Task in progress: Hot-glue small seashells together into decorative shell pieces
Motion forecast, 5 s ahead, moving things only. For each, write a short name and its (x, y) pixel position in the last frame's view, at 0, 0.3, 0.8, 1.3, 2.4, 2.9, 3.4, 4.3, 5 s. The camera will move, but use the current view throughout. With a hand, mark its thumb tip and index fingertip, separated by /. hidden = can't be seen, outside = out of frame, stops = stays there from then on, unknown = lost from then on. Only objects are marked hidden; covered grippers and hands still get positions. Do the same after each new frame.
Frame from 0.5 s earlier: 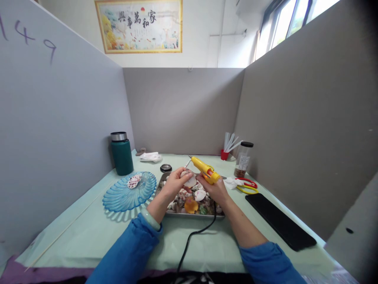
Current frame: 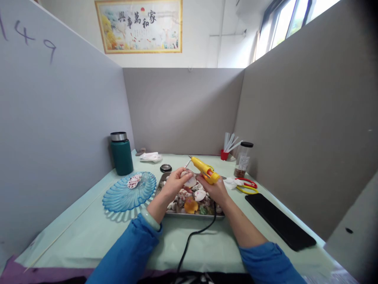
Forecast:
yellow hot glue gun: (206, 170) (205, 170) (206, 170) (206, 169) (213, 164) (212, 165) (208, 168) stops
left hand: (194, 174)/(192, 176) (195, 175)/(194, 174) (195, 174)/(193, 176) (194, 174)/(194, 176) (193, 174)/(202, 176) (197, 182)/(200, 176) (199, 184)/(192, 167) (192, 172)/(190, 171) (191, 173)/(189, 175)

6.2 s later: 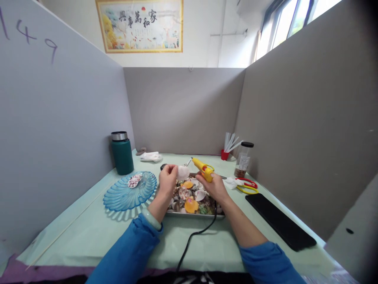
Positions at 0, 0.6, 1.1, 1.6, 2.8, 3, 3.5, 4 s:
yellow hot glue gun: (204, 169) (197, 192) stops
white and pink seashell piece: (183, 172) (190, 176) (190, 179) (190, 179) (191, 177) (191, 178) stops
left hand: (178, 167)/(178, 168) (187, 168)/(186, 171) (189, 170)/(189, 172) (190, 171)/(190, 172) (190, 170)/(199, 169) (190, 169)/(196, 169) (194, 172)/(195, 171) (193, 172)/(194, 173)
right hand: (197, 176)/(198, 176) (197, 170)/(197, 165) (194, 176)/(194, 177) (195, 177)/(195, 179) (200, 172)/(198, 171) (199, 173)/(197, 172) (199, 175)/(194, 171) (198, 177)/(192, 173)

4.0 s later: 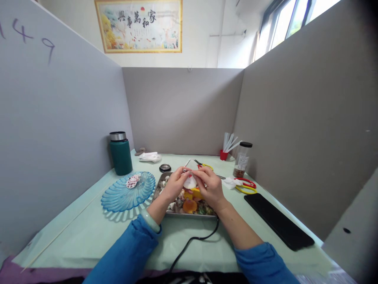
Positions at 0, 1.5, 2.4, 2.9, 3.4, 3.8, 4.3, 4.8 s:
right hand: (197, 178)/(191, 173) (197, 175)/(196, 181) stops

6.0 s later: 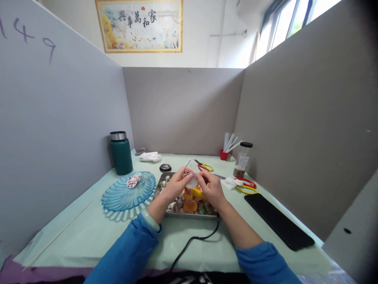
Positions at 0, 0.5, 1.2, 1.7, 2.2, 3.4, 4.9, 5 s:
right hand: (197, 176)/(198, 182) (195, 178)/(194, 175) (197, 178)/(192, 175) (196, 178)/(191, 175) (196, 176)/(195, 175) (197, 176)/(197, 180) stops

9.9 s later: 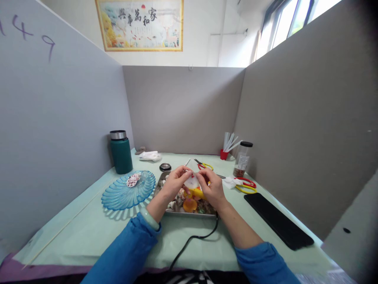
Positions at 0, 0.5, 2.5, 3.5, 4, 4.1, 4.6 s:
yellow hot glue gun: (197, 192) (197, 192) (207, 164) (199, 171) (199, 170) (198, 171) (195, 174)
white and pink seashell piece: (192, 181) (192, 182) (179, 170) stops
left hand: (193, 171)/(193, 174) (193, 172)/(192, 175) (176, 164)/(176, 165) stops
right hand: (198, 176)/(198, 178) (198, 176)/(197, 179) (210, 165)/(205, 169) (192, 180)/(191, 180) stops

